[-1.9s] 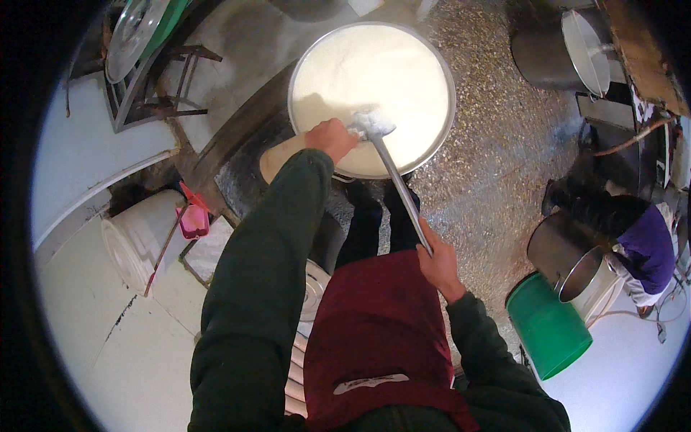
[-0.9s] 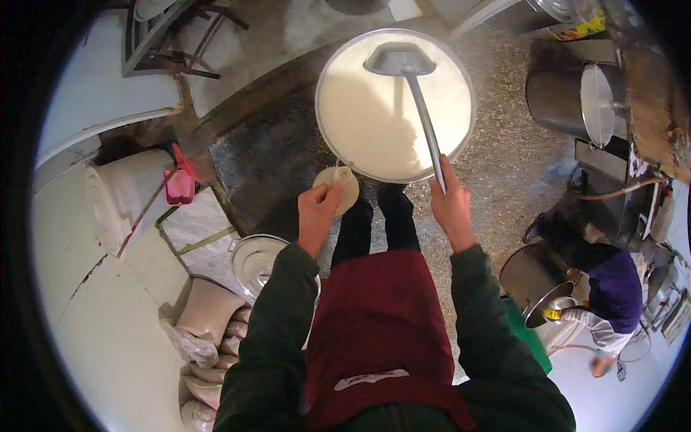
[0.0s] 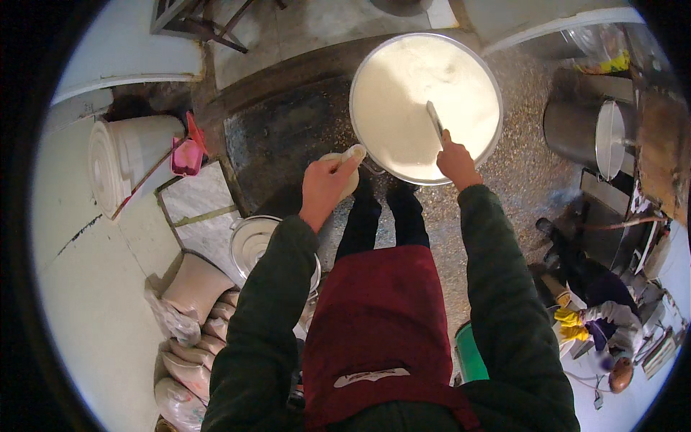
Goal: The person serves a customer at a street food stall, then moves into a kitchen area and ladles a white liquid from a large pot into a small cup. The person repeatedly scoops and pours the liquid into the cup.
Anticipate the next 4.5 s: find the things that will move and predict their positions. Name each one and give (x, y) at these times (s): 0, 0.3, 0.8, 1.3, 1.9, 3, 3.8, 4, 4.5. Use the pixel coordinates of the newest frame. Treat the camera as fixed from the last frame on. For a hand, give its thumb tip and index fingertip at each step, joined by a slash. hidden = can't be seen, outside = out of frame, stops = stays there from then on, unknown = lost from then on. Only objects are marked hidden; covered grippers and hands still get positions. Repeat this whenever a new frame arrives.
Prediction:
long-handled steel ladle: (432, 111) (424, 134) (433, 180) (459, 147) (447, 103) (431, 183) (448, 114) (448, 110) (437, 103)
translucent beige plastic jug: (342, 173) (344, 159) (339, 134) (371, 169) (355, 195) (344, 156) (371, 211) (368, 211) (349, 188)
left hand: (356, 160)/(343, 179) (399, 136)/(375, 147) (414, 129)/(391, 127) (378, 166)/(365, 179) (364, 198)/(354, 211) (409, 146)/(397, 145) (409, 225)/(394, 234) (404, 227)/(390, 236) (375, 195)/(358, 210)
right hand: (443, 153)/(447, 133) (437, 201)/(444, 173) (443, 268)/(455, 244) (462, 238)/(476, 211) (461, 157)/(461, 132) (447, 258)/(455, 232) (465, 197)/(471, 168) (464, 178)/(469, 149) (449, 143)/(449, 122)

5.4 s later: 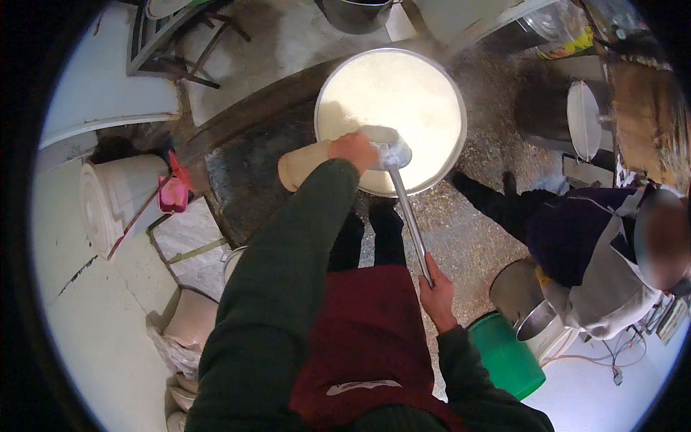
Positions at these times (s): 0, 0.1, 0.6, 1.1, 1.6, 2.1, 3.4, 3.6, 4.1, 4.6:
long-handled steel ladle: (403, 198) (409, 197) (430, 136) (417, 106) (405, 113) (393, 160) (418, 110) (410, 100) (398, 114) (390, 170)
translucent beige plastic jug: (308, 163) (307, 161) (337, 192) (348, 216) (332, 195) (312, 169) (337, 212) (330, 214) (324, 199) (312, 172)
left hand: (378, 148)/(361, 150) (375, 146)/(359, 152) (353, 193)/(340, 210) (374, 219)/(358, 237) (358, 188)/(343, 211) (377, 148)/(356, 153) (347, 212)/(338, 232) (343, 214)/(334, 231) (336, 192)/(327, 213) (370, 151)/(347, 159)
right hand: (421, 274)/(429, 250) (429, 284)/(437, 260) (446, 226)/(455, 200) (438, 156)/(438, 130) (420, 149)/(417, 128) (411, 219)/(414, 192) (435, 168)/(438, 141) (435, 142)/(431, 119) (415, 148)/(411, 128) (403, 223)/(405, 197)

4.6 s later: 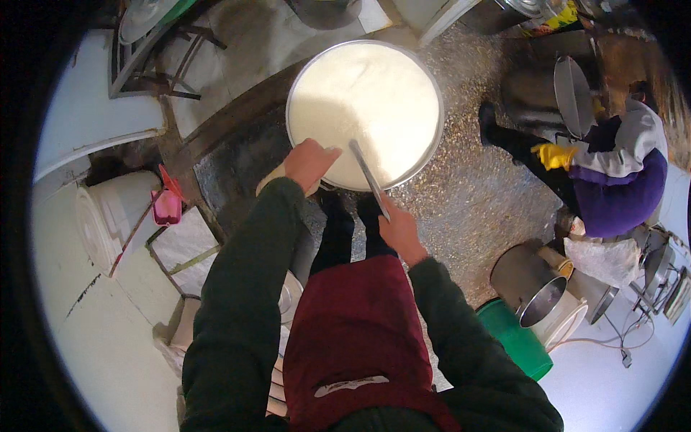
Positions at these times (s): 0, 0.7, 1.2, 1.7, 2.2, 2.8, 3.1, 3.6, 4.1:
long-handled steel ladle: (364, 166) (389, 173) (385, 109) (369, 93) (364, 138) (369, 191) (379, 189) (389, 116) (373, 94)
translucent beige plastic jug: (283, 177) (278, 154) (301, 201) (295, 221) (286, 202) (271, 158) (265, 144) (301, 190) (304, 214)
left hand: (338, 149)/(318, 160) (319, 132)/(300, 147) (303, 201)/(302, 220) (304, 224)/(307, 241) (292, 189)/(290, 212) (342, 144)/(324, 144) (328, 128)/(310, 135) (303, 185)/(299, 206) (311, 220)/(311, 237)
right hand: (382, 219)/(383, 192) (417, 272)/(425, 247) (408, 182)/(413, 154) (401, 126)/(393, 107) (381, 174)/(379, 150) (395, 268)/(401, 241) (408, 281)/(415, 256) (409, 197)/(415, 172) (401, 129)/(397, 111)

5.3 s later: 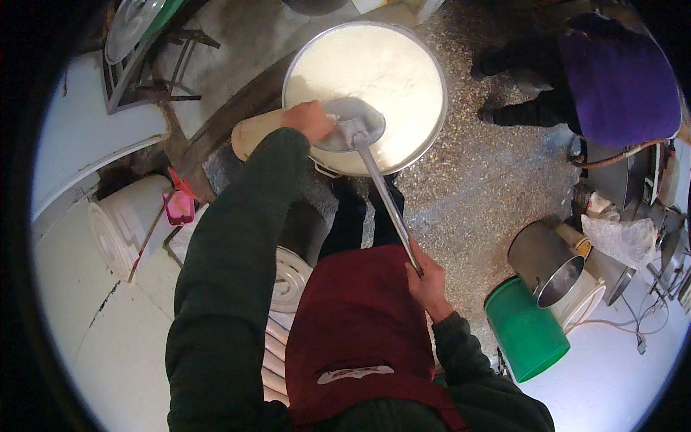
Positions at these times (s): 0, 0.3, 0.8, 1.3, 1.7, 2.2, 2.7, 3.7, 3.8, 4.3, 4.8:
long-handled steel ladle: (377, 176) (393, 151) (377, 89) (366, 79) (367, 105) (369, 163) (380, 171) (369, 77) (366, 80) (365, 120) (375, 175)
translucent beige plastic jug: (262, 132) (272, 135) (319, 195) (301, 212) (291, 198) (278, 157) (272, 139) (299, 207) (294, 208) (278, 200) (267, 148)
left hand: (335, 122)/(314, 121) (315, 115)/(297, 128) (318, 193)/(317, 215) (310, 214)/(313, 224) (292, 191)/(294, 209) (338, 135)/(320, 137) (318, 121)/(302, 140) (300, 205)/(301, 220) (298, 203)/(296, 220) (310, 161)/(299, 180) (335, 128)/(319, 127)
right hand: (407, 264)/(412, 238) (425, 257)/(432, 230) (406, 168)/(409, 137) (398, 116)/(389, 93) (388, 140)/(382, 117) (395, 229)/(397, 201) (416, 268)/(421, 242) (391, 120)/(388, 98) (387, 119)/(384, 95) (384, 155)/(379, 129) (404, 246)/(406, 219)

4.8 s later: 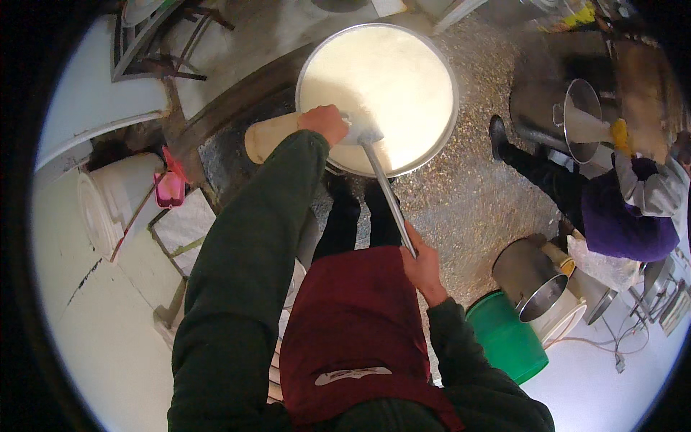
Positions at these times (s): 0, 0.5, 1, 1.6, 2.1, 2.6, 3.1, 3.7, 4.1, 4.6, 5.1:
long-handled steel ladle: (381, 176) (400, 153) (397, 91) (384, 89) (374, 149) (382, 177) (404, 126) (392, 81) (378, 90) (370, 148) (387, 175)
translucent beige plastic jug: (275, 136) (286, 134) (306, 185) (291, 194) (286, 164) (271, 122) (294, 140) (310, 193) (295, 192) (286, 164) (269, 113)
left hand: (347, 125)/(330, 122) (326, 111)/(310, 128) (308, 180)/(303, 201) (301, 189)/(293, 209) (338, 137)/(320, 145) (344, 120)/(327, 116) (309, 123)/(298, 141) (318, 190)/(312, 212) (308, 184)/(300, 206) (332, 136)/(315, 146) (342, 111)/(329, 106)
right hand: (403, 248)/(408, 222) (422, 258)/(431, 231) (415, 165)/(423, 139) (401, 121)/(398, 104) (384, 192)/(387, 165) (406, 265)/(414, 238) (424, 234)/(434, 206) (415, 121)/(415, 97) (397, 122)/(394, 103) (384, 201)/(388, 172) (405, 269)/(416, 243)

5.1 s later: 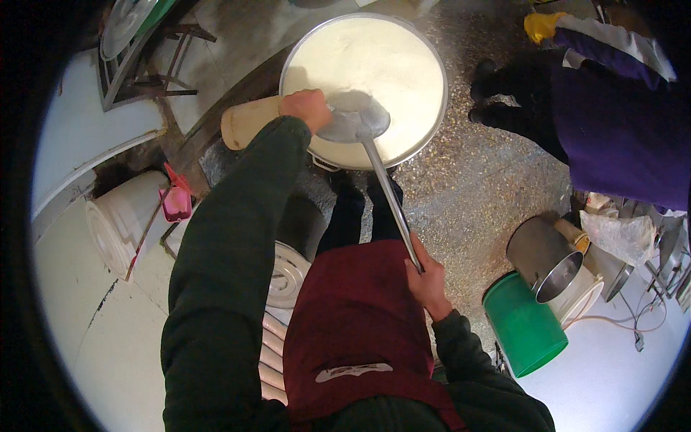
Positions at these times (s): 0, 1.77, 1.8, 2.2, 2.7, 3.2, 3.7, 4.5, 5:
long-handled steel ladle: (379, 167) (356, 118) (356, 123) (366, 165) (379, 146) (380, 85) (364, 69) (364, 142) (376, 170)
translucent beige plastic jug: (254, 121) (277, 190) (276, 186) (262, 137) (260, 122) (308, 183) (301, 209) (273, 168) (262, 127)
left hand: (327, 109)/(314, 105) (307, 157)/(301, 172) (311, 153)/(303, 165) (332, 126)/(322, 122) (322, 98)/(303, 105) (309, 177)/(310, 198) (311, 208)/(312, 226) (328, 132)/(308, 140) (337, 120)/(326, 115)
right hand: (407, 262)/(415, 234) (378, 155)/(375, 131) (378, 163)/(375, 138) (394, 239)/(397, 211) (413, 252)/(419, 225) (406, 161)/(410, 131) (398, 102)/(394, 82) (388, 199)/(390, 170) (411, 263)/(417, 235)

